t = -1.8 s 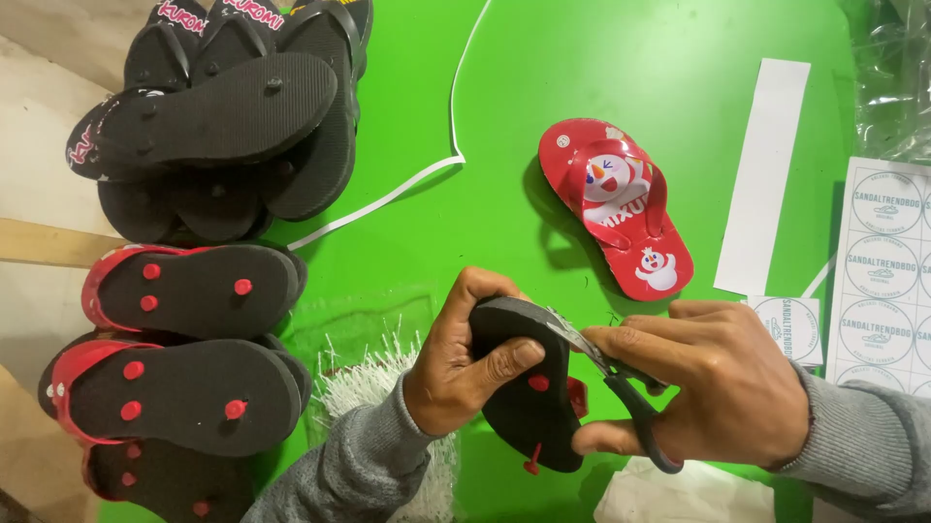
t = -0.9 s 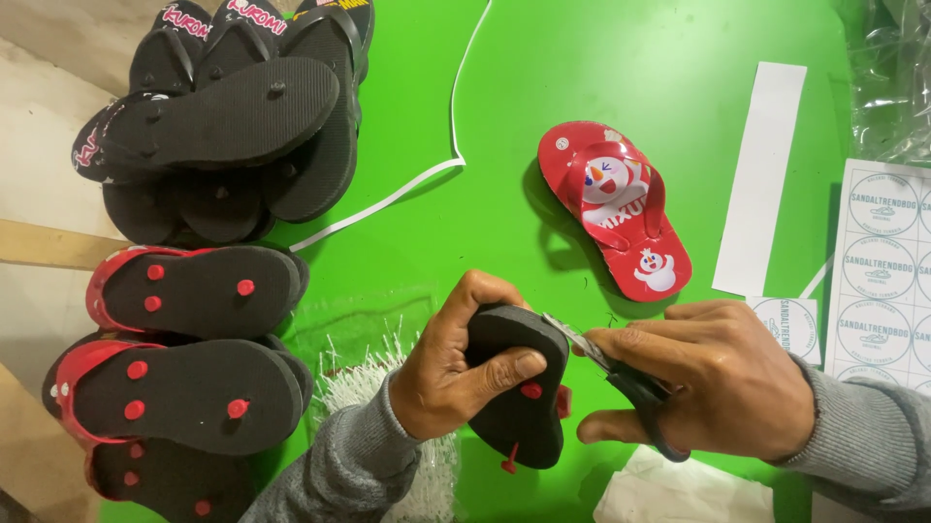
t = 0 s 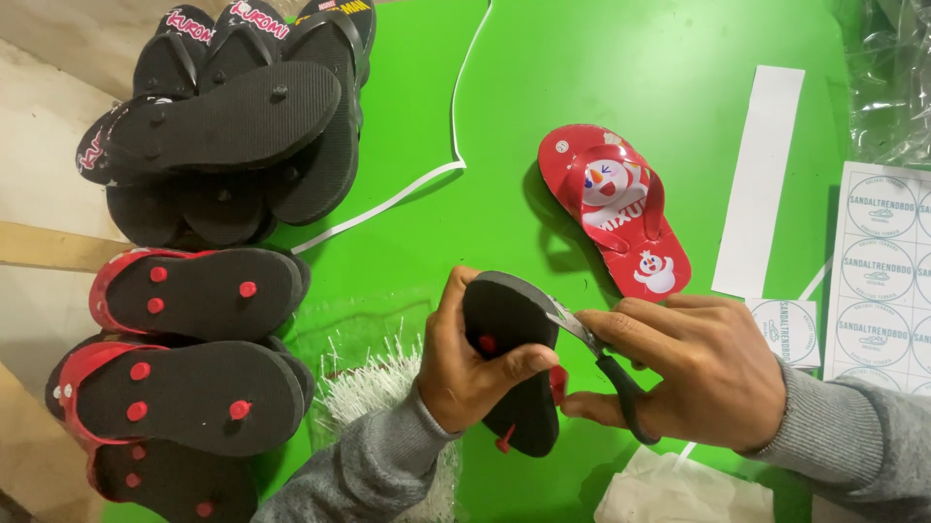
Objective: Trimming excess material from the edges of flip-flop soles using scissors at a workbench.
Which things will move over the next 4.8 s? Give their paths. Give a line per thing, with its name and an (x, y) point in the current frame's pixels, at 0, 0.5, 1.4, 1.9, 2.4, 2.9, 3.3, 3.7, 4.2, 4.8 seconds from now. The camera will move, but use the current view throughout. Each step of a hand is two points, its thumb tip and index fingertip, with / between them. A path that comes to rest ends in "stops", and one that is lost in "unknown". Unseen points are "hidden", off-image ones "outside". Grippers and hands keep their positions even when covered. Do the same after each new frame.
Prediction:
red Mixue flip-flop with black sole: (515, 353) (521, 361) (532, 321) (537, 308) (539, 313) (541, 313) (546, 317) (547, 319) (536, 329) (538, 333)
black-handled scissors: (602, 357) (611, 373) (635, 357) (639, 338) (640, 347) (639, 354) (638, 356) (642, 359) (631, 367) (629, 370)
left hand: (553, 357)/(511, 300) (560, 362)/(515, 311) (573, 364)/(513, 287) (581, 345)/(525, 273) (580, 358)/(518, 277) (582, 370)/(520, 282) (590, 374)/(524, 288) (591, 376)/(524, 289) (593, 390)/(511, 305) (597, 388)/(510, 308)
right hand: (562, 413)/(585, 326) (561, 448)/(592, 353) (585, 435)/(612, 320) (591, 404)/(618, 306) (594, 416)/(620, 313) (592, 417)/(624, 319) (584, 434)/(620, 316) (591, 428)/(630, 328) (587, 454)/(611, 337) (584, 442)/(613, 338)

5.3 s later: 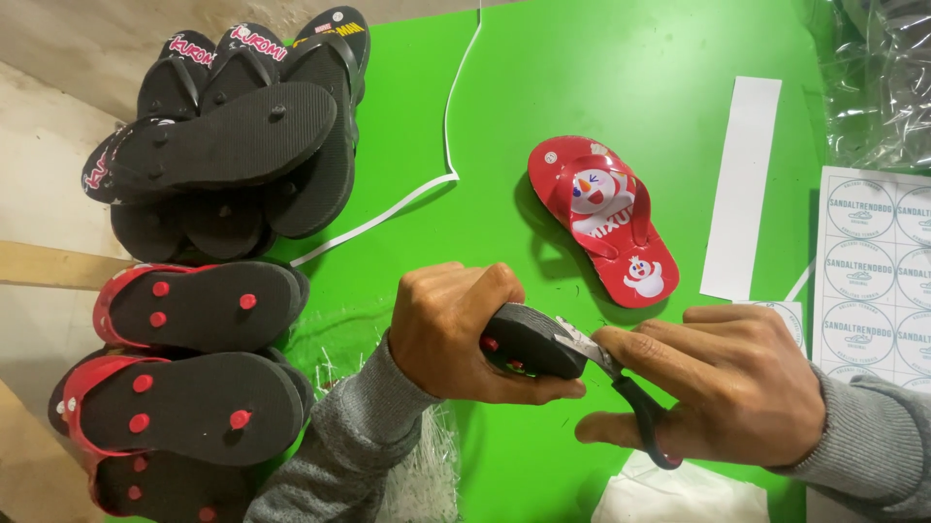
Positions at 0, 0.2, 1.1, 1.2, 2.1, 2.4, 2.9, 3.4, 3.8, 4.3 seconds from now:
red Mixue flip-flop with black sole: (528, 343) (528, 340) (543, 301) (543, 302) (536, 308) (536, 308) (533, 310) (527, 306) (528, 310) (521, 304)
black-handled scissors: (615, 375) (616, 370) (622, 331) (622, 332) (616, 339) stops
left hand: (587, 387)/(501, 317) (589, 383)/(503, 310) (585, 329)/(533, 249) (577, 325)/(532, 252) (575, 328)/(538, 265) (575, 327)/(539, 266) (568, 327)/(542, 269) (561, 322)/(537, 270) (565, 329)/(545, 281) (552, 321)/(539, 280)
right hand: (577, 440)/(601, 343) (576, 432)/(605, 341) (576, 389)/(616, 310) (575, 395)/(612, 314) (570, 415)/(604, 310) (572, 407)/(613, 317) (573, 417)/(604, 310) (574, 404)/(610, 317) (572, 418)/(604, 318) (575, 403)/(612, 325)

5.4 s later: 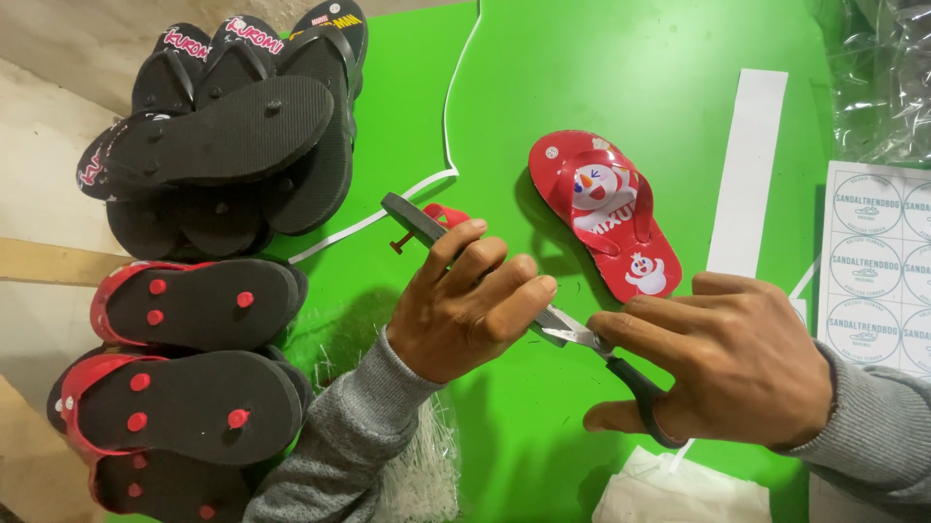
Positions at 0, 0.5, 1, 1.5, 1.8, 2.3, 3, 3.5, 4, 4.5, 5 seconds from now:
red Mixue flip-flop with black sole: (474, 264) (477, 264) (476, 263) (479, 264) (487, 269) (527, 232) (459, 214) (470, 219) (478, 218) (482, 222) (483, 225)
black-handled scissors: (610, 357) (612, 357) (608, 358) (611, 354) (637, 317) (704, 316) (599, 309) (596, 313) stops
left hand: (533, 274)/(545, 287) (528, 271)/(547, 286) (537, 279)/(555, 293) (539, 276)/(554, 290) (532, 276)/(555, 294) (552, 289)/(414, 214) (495, 257)/(485, 217) (506, 263)/(503, 221) (522, 275)/(489, 204) (527, 282)/(491, 205) (529, 295)/(487, 199)
right hand: (579, 427)/(601, 328) (586, 401)/(613, 337) (577, 416)/(605, 339) (581, 426)/(608, 337) (586, 380)/(604, 303) (625, 315)/(677, 290) (566, 347)/(593, 286) (570, 340)/(587, 284) (570, 343)/(581, 275) (570, 345)/(581, 278) (569, 353)/(582, 277)

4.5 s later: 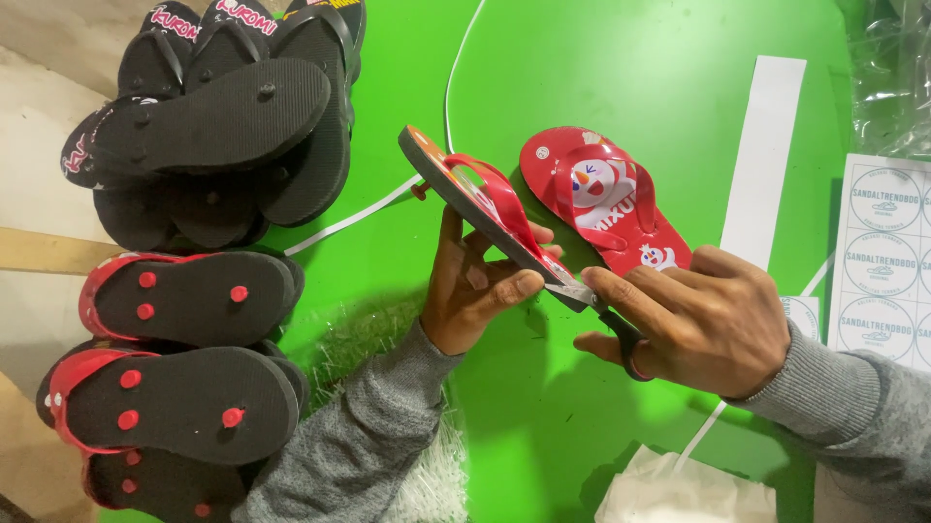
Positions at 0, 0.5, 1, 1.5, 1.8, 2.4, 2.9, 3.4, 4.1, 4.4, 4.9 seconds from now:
left hand: (534, 279)/(496, 197) (536, 292)/(492, 191) (535, 290)/(496, 203) (542, 294)/(503, 214) (540, 291)/(502, 212) (474, 272)/(531, 227) (509, 276)/(551, 243) (508, 292)/(537, 271) (514, 294)/(523, 224) (524, 286)/(549, 236) (501, 272)/(540, 230)
right hand: (576, 343)/(590, 274) (576, 351)/(591, 273) (580, 339)/(595, 278) (579, 335)/(593, 277) (585, 327)/(597, 278) (577, 328)/(588, 283) (587, 323)/(603, 278) (612, 303)/(604, 261) (624, 298)/(597, 258) (605, 294)/(598, 262) (616, 299)/(604, 268)

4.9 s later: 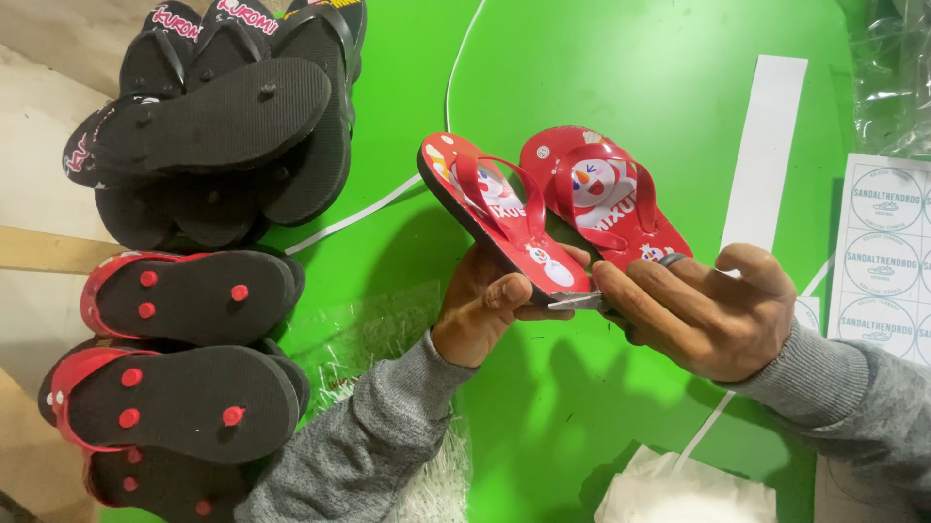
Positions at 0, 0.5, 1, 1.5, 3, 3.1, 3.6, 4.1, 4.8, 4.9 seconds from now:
red Mixue flip-flop with black sole: (500, 219) (498, 218) (493, 217) (494, 218) (493, 219) (492, 219) (486, 217) stops
left hand: (502, 272)/(541, 230) (531, 291)/(560, 248) (540, 296)/(555, 239) (521, 271)/(554, 232) (545, 296)/(561, 247) (543, 295)/(556, 245) (542, 297)/(546, 235) (541, 307)/(534, 231) (508, 274)/(538, 215) (509, 273)/(537, 215)
right hand: (617, 300)/(604, 269) (608, 299)/(602, 266) (598, 311)/(599, 266) (587, 315)/(597, 265) (580, 314)/(599, 267) (580, 308)/(602, 269) (580, 310)/(601, 271) (582, 316)/(602, 271) (573, 309)/(604, 260) (573, 310)/(602, 262)

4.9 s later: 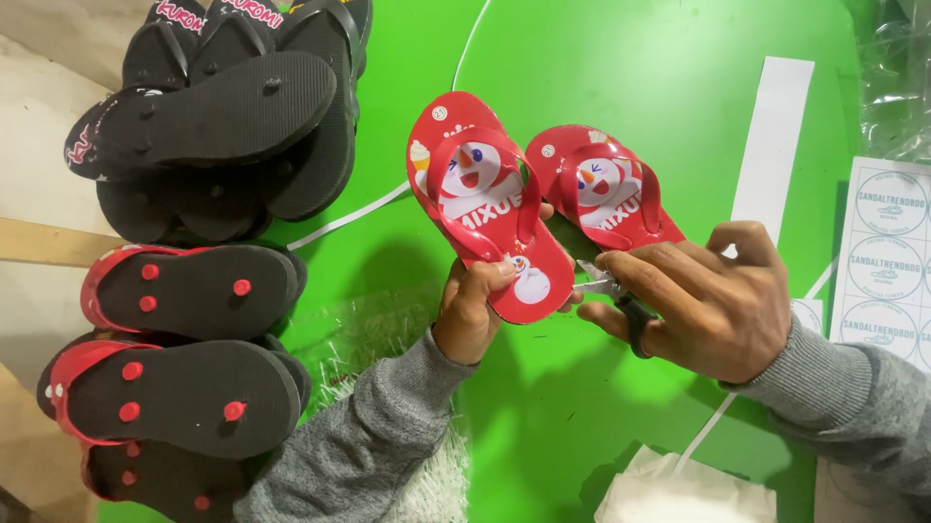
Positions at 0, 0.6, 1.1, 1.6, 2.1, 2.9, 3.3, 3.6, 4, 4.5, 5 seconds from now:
red Mixue flip-flop with black sole: (487, 208) (497, 204) (507, 207) (503, 201) (473, 186) (494, 130) (515, 130) (513, 150) (514, 162) (524, 153) (531, 150)
black-handled scissors: (617, 291) (618, 292) (616, 298) (602, 331) (646, 244) (678, 219) (681, 217) (670, 221) (662, 225) (657, 230) (656, 230)
red Mixue flip-flop with black sole: (610, 209) (610, 209) (610, 209) (610, 209) (608, 200) (623, 180) (625, 175) (619, 189) stops
left hand: (514, 270)/(542, 212) (529, 276)/(558, 242) (538, 271)/(554, 258) (545, 259)/(558, 257) (495, 222)/(489, 208) (498, 219)/(462, 172) (486, 215)/(461, 175) (472, 225)/(462, 208) (499, 241)/(502, 247) (510, 236)/(513, 240) (526, 243)/(526, 245)
right hand: (578, 307)/(608, 259) (575, 300)/(607, 261) (576, 311)/(600, 267) (580, 333)/(585, 296) (598, 289)/(650, 205) (629, 245)/(672, 206) (632, 243)/(672, 207) (624, 249)/(672, 206) (622, 250)/(672, 209) (615, 266)/(661, 204) (614, 264)/(659, 201)

